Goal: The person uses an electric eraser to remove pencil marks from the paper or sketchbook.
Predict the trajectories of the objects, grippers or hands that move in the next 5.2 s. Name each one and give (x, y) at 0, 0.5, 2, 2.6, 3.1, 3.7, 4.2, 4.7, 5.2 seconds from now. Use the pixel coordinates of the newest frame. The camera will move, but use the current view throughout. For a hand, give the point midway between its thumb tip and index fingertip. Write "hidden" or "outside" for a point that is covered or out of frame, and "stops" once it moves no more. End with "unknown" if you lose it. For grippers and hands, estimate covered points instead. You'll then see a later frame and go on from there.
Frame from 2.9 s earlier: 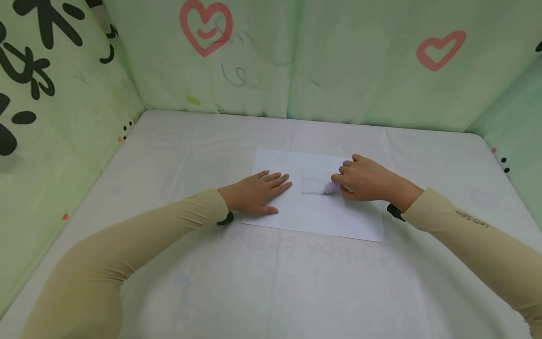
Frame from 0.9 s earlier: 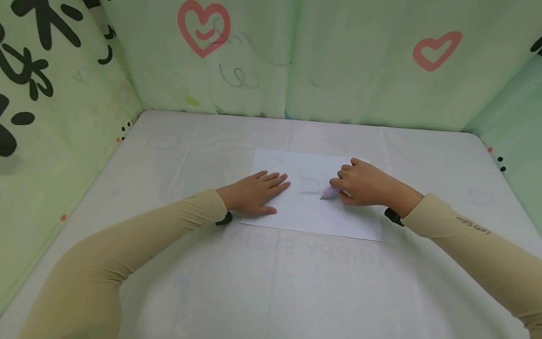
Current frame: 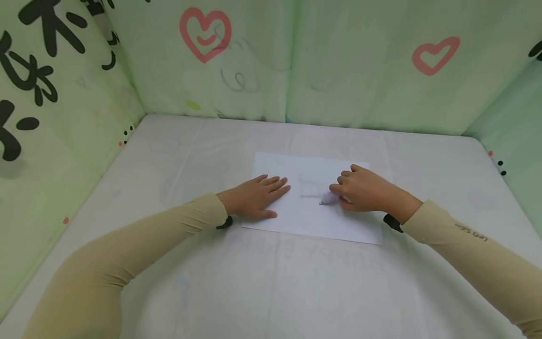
light purple electric eraser: (331, 197) (332, 193) (327, 191) (337, 182) (334, 189) (329, 189) stops

